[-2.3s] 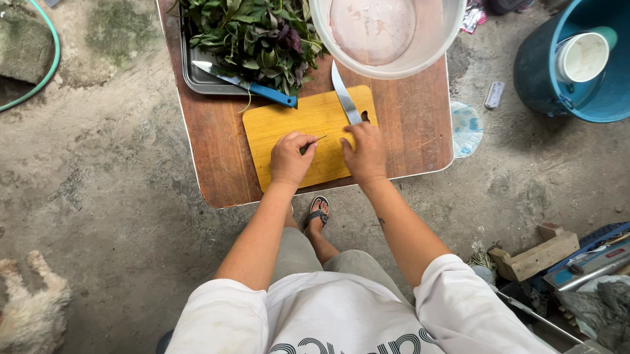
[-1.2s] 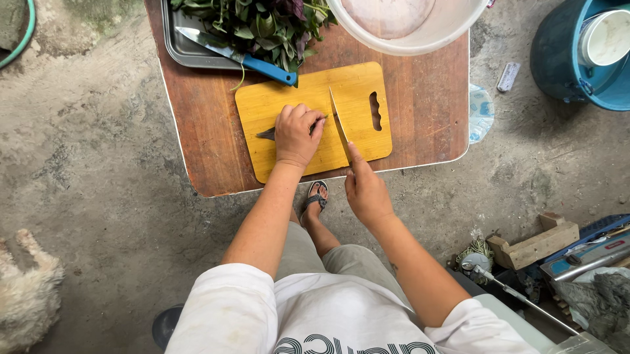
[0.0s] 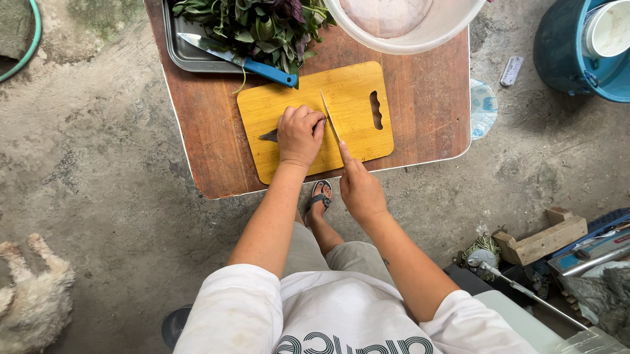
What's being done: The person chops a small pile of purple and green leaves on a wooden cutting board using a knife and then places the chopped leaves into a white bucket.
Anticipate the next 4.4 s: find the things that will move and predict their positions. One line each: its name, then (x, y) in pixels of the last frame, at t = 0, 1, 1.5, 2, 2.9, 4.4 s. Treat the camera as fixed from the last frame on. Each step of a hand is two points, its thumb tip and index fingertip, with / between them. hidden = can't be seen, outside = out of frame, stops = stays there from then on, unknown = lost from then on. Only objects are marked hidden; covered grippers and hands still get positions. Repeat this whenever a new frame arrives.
long knife with dark blue riveted handle: (338, 140) (335, 136) (338, 138) (333, 140) (326, 139) (320, 143)
left hand: (323, 121)/(322, 120) (318, 124)/(320, 122) (320, 138)/(321, 121) (318, 129)/(320, 125) (315, 127)/(317, 124) (309, 128)/(314, 122)
right hand: (345, 175)/(343, 142) (343, 170)/(338, 139) (344, 173)/(342, 141) (339, 175)/(338, 143) (328, 173)/(329, 140) (320, 180)/(325, 146)

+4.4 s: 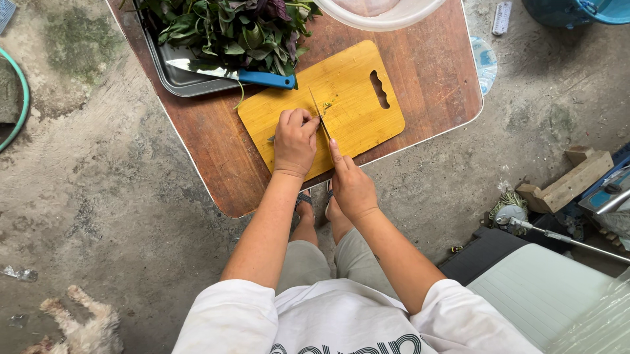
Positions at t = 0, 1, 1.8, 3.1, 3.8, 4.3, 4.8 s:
long knife with dark blue riveted handle: (329, 138) (326, 136) (324, 138) (320, 134) (346, 148) (336, 130) (339, 138)
small bunch of purple and green leaves: (275, 139) (318, 122) (318, 122) (320, 120) (328, 117) stops
left hand: (315, 125)/(318, 119) (315, 127)/(310, 94) (313, 126)/(310, 96) (314, 129)/(308, 107) (324, 119)/(315, 91) stops
right hand: (336, 175)/(334, 140) (333, 169)/(330, 137) (333, 175)/(329, 141) (331, 169)/(325, 134) (352, 178)/(357, 158) (345, 173)/(346, 141) (348, 181)/(347, 149)

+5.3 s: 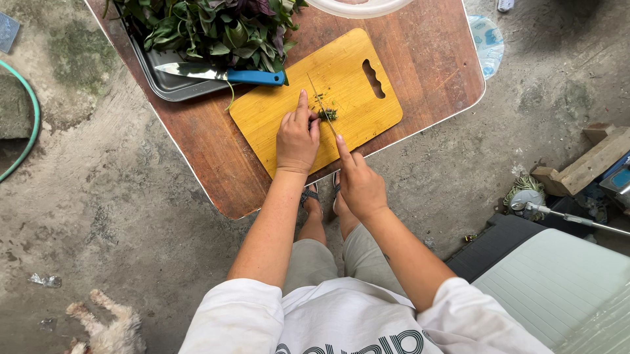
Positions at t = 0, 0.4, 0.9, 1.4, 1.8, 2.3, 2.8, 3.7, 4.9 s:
long knife with dark blue riveted handle: (331, 126) (326, 127) (332, 140) (333, 125) (335, 138) (333, 141) (328, 131) (330, 139) (324, 126)
right hand: (343, 171)/(339, 137) (340, 172)/(335, 138) (343, 182)/(340, 151) (344, 170)/(343, 137) (346, 183)/(345, 150) (344, 183)/(340, 151) (342, 175)/(338, 143) (342, 182)/(339, 152) (341, 172)/(336, 142)

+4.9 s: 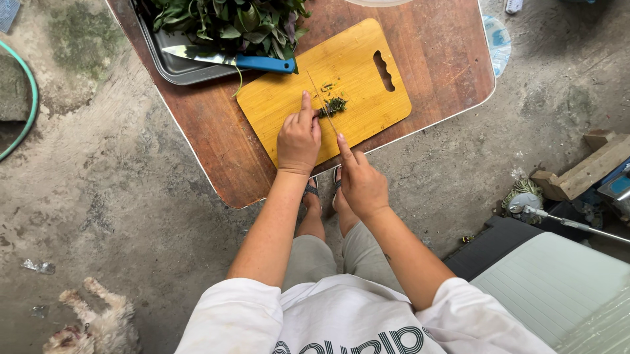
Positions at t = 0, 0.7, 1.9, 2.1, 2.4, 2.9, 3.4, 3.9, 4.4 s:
long knife with dark blue riveted handle: (329, 120) (330, 123) (338, 112) (337, 135) (328, 124) (333, 133) (331, 133) (328, 119) (327, 135)

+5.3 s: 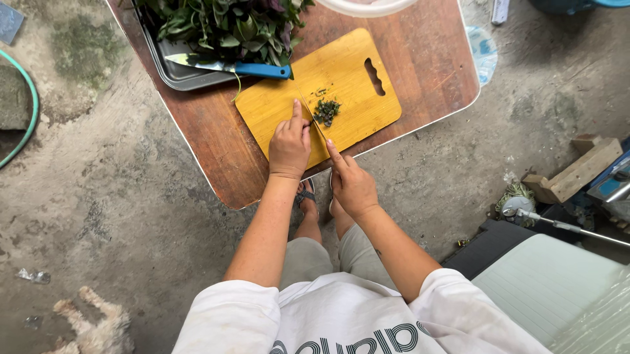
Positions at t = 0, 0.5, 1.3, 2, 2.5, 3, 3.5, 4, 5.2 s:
long knife with dark blue riveted handle: (321, 133) (320, 144) (319, 142) (319, 145) (319, 150) (336, 126) (343, 77) stops
small bunch of purple and green leaves: (326, 111) (324, 112) (326, 113) (326, 113) (327, 114) (321, 118) (322, 111) (323, 114) outside
left hand: (306, 127)/(295, 99) (307, 125)/(285, 96) (306, 127)/(285, 99) (305, 128)/(284, 100) (305, 129)/(279, 103) (306, 131)/(293, 104) (332, 129)/(303, 100) (320, 120)/(318, 109) outside
right hand: (335, 171)/(329, 141) (334, 182)/(328, 152) (331, 180)/(327, 148) (331, 181)/(327, 151) (333, 187)/(328, 158) (359, 158)/(348, 130) (364, 104)/(349, 83) (325, 118)/(310, 100) outside

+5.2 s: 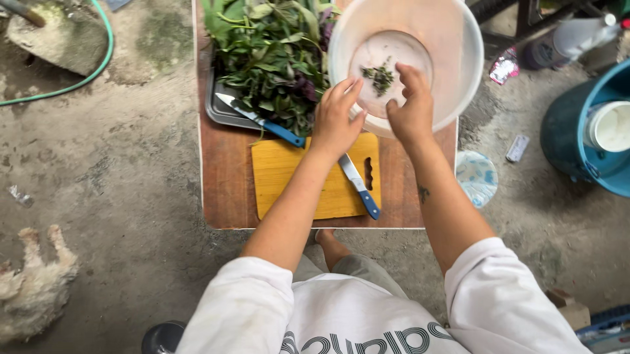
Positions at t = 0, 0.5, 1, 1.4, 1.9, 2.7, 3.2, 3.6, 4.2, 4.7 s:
dark purple leaf sprig: hidden hidden (314, 91) (338, 123) (331, 154) (343, 188) (342, 190) (371, 178) (351, 186) hidden
green-purple leaf with thin stem: hidden hidden hidden (346, 84) (356, 138) (360, 143) stops
left hand: (364, 112)/(361, 83) (272, 108)/(266, 87) (283, 97)/(283, 81) (329, 137)/(341, 122) (330, 145)/(341, 145) (340, 179)/(340, 187) (348, 190)/(350, 189) (336, 178)/(333, 183) (350, 180)/(356, 172) (356, 181)/(359, 172)
right hand: (395, 99)/(399, 70) (289, 98)/(296, 73) (343, 81)/(339, 83) (364, 115)/(359, 115) (363, 161)/(361, 159) (349, 180)/(348, 178) (355, 188)/(356, 186) (384, 179)/(383, 177) (360, 185)/(361, 179) (378, 185)/(388, 167)

